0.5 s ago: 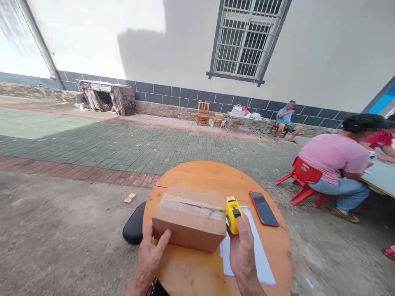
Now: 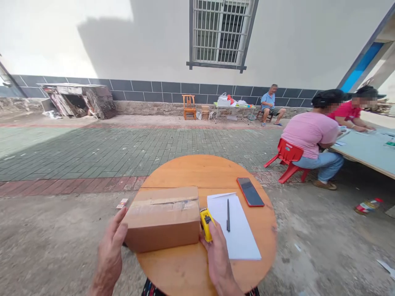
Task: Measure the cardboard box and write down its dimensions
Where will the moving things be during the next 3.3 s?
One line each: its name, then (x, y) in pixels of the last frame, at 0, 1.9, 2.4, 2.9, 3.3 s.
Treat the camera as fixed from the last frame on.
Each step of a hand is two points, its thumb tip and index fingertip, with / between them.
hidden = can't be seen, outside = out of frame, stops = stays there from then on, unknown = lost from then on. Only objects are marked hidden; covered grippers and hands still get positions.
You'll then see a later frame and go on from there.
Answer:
brown cardboard box: (163, 218) (180, 219) stops
yellow tape measure: (207, 224) (231, 241) (228, 193) (231, 190) (230, 193)
left hand: (127, 221)/(128, 209) (121, 235)/(117, 252) (151, 192)/(147, 199) (154, 191)/(149, 200) (155, 193)/(148, 201)
right hand: (213, 222)/(207, 216) (228, 259)/(224, 230) (225, 198)/(224, 190) (230, 195)/(227, 187) (229, 197)/(225, 191)

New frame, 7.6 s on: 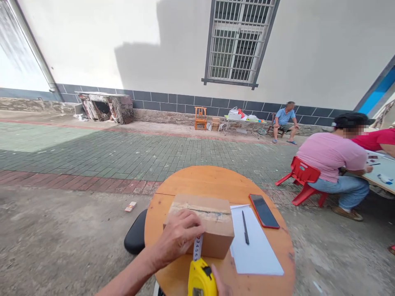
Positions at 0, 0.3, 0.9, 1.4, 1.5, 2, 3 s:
brown cardboard box: (204, 222) (203, 204) (201, 189) (196, 205) stops
yellow tape measure: hidden (204, 251) (201, 207) (203, 220) (202, 221) (203, 229) (204, 236)
left hand: (199, 228)/(206, 232) (203, 196)/(207, 199) (205, 172)/(203, 171) (201, 184)/(199, 184) stops

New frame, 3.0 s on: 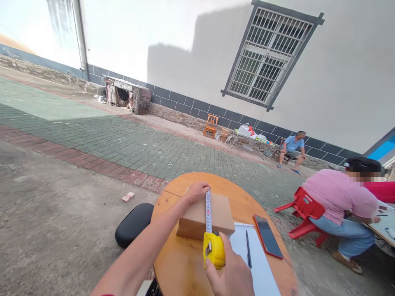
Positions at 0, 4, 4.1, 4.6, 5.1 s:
yellow tape measure: (214, 250) (203, 206) stops
black pen: (248, 248) outside outside (279, 278) outside
white paper sheets: (253, 260) (253, 260) (253, 260) (250, 264) (243, 286)
left hand: (213, 191)/(211, 191) outside outside (242, 291)/(237, 268) unknown
right hand: (214, 260)/(220, 235) outside outside outside/(275, 288) outside

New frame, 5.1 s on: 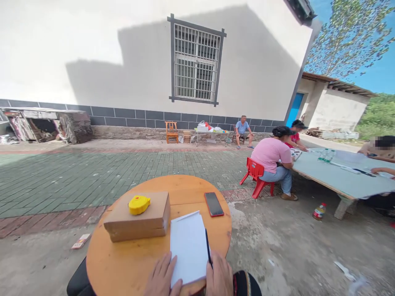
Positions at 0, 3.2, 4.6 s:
black pen: (208, 247) outside (200, 233)
right hand: (211, 263)/(207, 255) outside/(199, 293) (188, 230)/(188, 233)

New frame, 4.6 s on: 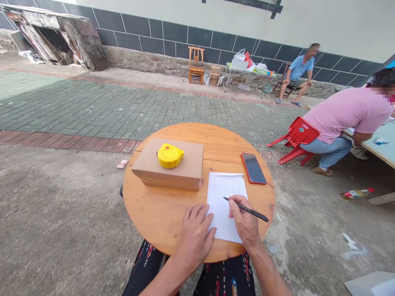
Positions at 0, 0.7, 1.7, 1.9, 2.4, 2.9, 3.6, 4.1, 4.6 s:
black pen: (246, 209) (266, 210) (230, 198) stops
left hand: (212, 227)/(215, 218) (210, 224)/(214, 208) (210, 222)/(214, 213) stops
right hand: (231, 200)/(228, 201) (254, 198)/(251, 197) (215, 193)/(214, 197) stops

